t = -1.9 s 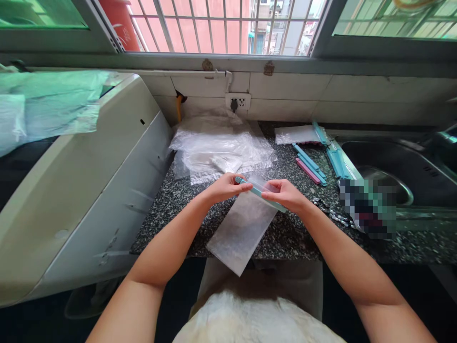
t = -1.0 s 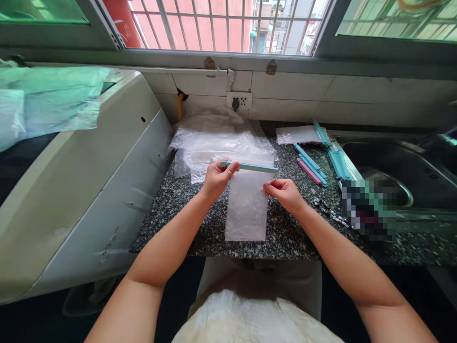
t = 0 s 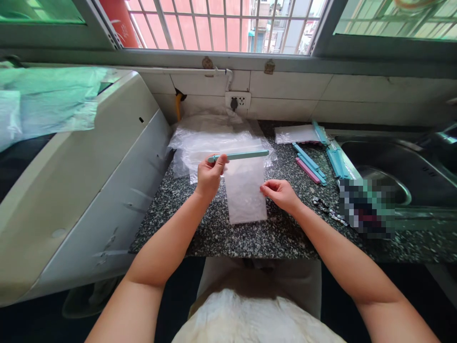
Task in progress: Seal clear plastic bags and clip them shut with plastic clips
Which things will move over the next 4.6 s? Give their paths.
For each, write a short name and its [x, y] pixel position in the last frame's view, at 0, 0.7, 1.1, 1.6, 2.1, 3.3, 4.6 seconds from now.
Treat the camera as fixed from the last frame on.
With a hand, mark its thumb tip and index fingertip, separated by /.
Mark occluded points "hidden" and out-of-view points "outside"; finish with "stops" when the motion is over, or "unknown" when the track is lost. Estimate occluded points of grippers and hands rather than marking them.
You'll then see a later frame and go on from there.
small clear plastic bag: [245, 185] [238, 171] [236, 167] [233, 163] [238, 169] [250, 190] [247, 199]
teal sealing clip: [239, 156] [226, 147] [222, 144] [218, 142] [225, 145] [246, 160] [251, 170]
left hand: [228, 153]/[225, 163] [213, 145]/[211, 158] [206, 143]/[207, 156] [204, 141]/[203, 155] [210, 142]/[209, 157] [235, 157]/[230, 166] [241, 164]/[236, 171]

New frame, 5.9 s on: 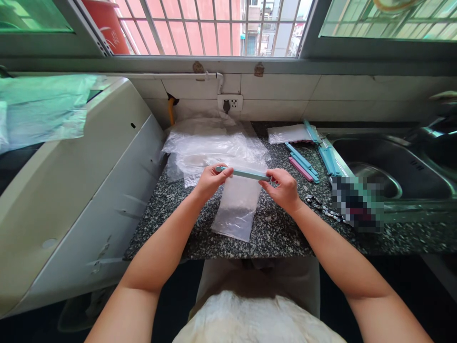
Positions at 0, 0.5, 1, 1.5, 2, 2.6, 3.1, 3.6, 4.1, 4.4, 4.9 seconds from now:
small clear plastic bag: [238, 202] [236, 202] [236, 207] [239, 196] [260, 169] [268, 145] [305, 117] [303, 120] [300, 127] [295, 130] [292, 131]
teal sealing clip: [243, 174] [243, 175] [246, 178] [251, 169] [278, 147] [298, 119] [340, 104] [329, 112] [321, 120] [315, 127] [313, 128]
left hand: [236, 169]/[228, 177] [236, 169]/[228, 178] [239, 174]/[229, 181] [243, 181]/[232, 185] [243, 184]/[235, 183] [256, 170]/[247, 175] [275, 136]/[275, 139] [280, 130]/[278, 135] [279, 132]/[277, 137] [275, 133]/[273, 138] [275, 135]/[272, 139]
right hand: [260, 180]/[262, 176] [260, 180]/[264, 179] [257, 184]/[262, 184] [263, 177]/[267, 179] [284, 158]/[287, 163] [302, 137]/[303, 144] [334, 122]/[338, 126] [330, 125]/[331, 126] [322, 129]/[323, 129] [317, 133]/[318, 133] [316, 133]/[318, 134]

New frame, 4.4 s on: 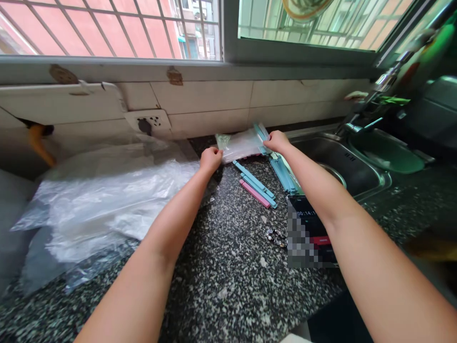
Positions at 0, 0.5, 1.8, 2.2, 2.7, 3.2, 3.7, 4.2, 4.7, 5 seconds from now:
large clear zip bag: hidden hidden hidden [134, 197] [134, 201] [125, 200] [95, 204] [103, 207] [137, 295] [170, 286]
left hand: [220, 152]/[220, 156] [221, 153]/[220, 158] [98, 209]/[103, 203] [126, 212]/[130, 210] [106, 223]/[117, 221] [127, 229]/[123, 226] [29, 180]/outside outside outside [68, 315]/[73, 315]
right hand: [265, 144]/[266, 143] [264, 144]/[267, 144] [205, 178]/[205, 177] [178, 193]/[178, 192] [180, 186]/[179, 192] [168, 189]/[165, 192] [165, 185]/[165, 188] [206, 177]/[209, 178] [234, 239]/[237, 233] [243, 251]/[245, 238]

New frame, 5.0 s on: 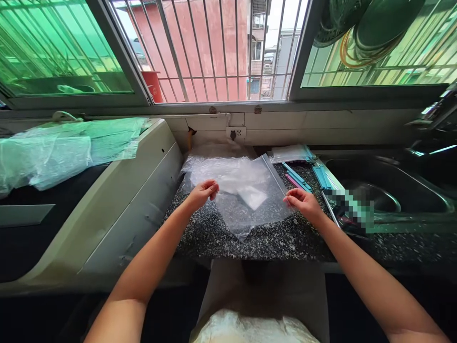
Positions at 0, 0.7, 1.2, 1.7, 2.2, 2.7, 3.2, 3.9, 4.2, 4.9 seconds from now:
large clear zip bag: [250, 195] [258, 204] [258, 206] [258, 208] [258, 203] [251, 196] [252, 195] [255, 194] [255, 194] [256, 189]
left hand: [222, 185]/[216, 192] [231, 188]/[227, 197] [229, 185]/[225, 195] [230, 185]/[224, 195] [232, 188]/[227, 196] [227, 186]/[222, 193] [226, 186]/[221, 193] [227, 188]/[223, 195] [227, 186]/[222, 194] [230, 189]/[225, 197]
right hand: [285, 196]/[287, 196] [275, 173]/[276, 178] [278, 175]/[278, 180] [276, 176]/[279, 182] [280, 172]/[281, 177] [272, 180]/[275, 186] [273, 179]/[277, 186] [276, 179]/[278, 185] [277, 177]/[278, 184] [282, 174]/[282, 181]

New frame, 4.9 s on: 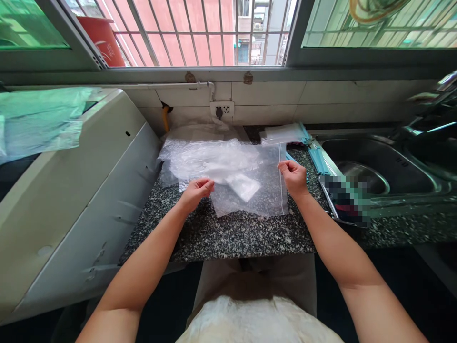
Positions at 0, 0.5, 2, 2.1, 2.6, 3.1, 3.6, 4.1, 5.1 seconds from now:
large clear zip bag: [248, 180] [250, 178] [239, 176] [241, 174] [242, 171] [246, 164] [249, 160] [247, 160] [244, 164]
right hand: [278, 162]/[278, 169] [279, 160]/[278, 168] [267, 173]/[268, 175] [270, 171]/[270, 173] [273, 168]/[273, 171] [276, 165]/[276, 167] [279, 163]/[279, 165] [274, 164]/[276, 167] [269, 172]/[271, 175]

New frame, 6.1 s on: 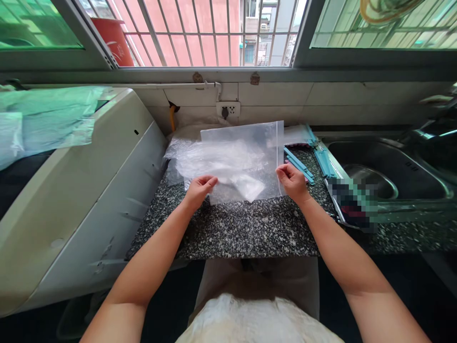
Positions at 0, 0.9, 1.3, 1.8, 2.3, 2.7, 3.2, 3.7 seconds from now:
large clear zip bag: [245, 162] [237, 161] [234, 188] [250, 227] [246, 236] [251, 243] stops
left hand: [219, 178]/[219, 184] [217, 176]/[215, 182] [187, 164]/[201, 173] [219, 178]/[220, 186] [232, 183]/[226, 187] [238, 191]/[233, 196] [239, 191]/[235, 196] [241, 193]/[237, 197]
right hand: [276, 169]/[277, 173] [269, 176]/[272, 179] [274, 184]/[275, 187] [281, 201]/[282, 202] [273, 207]/[277, 207] [254, 197]/[251, 191] [240, 195]/[246, 199] [243, 196]/[249, 200]

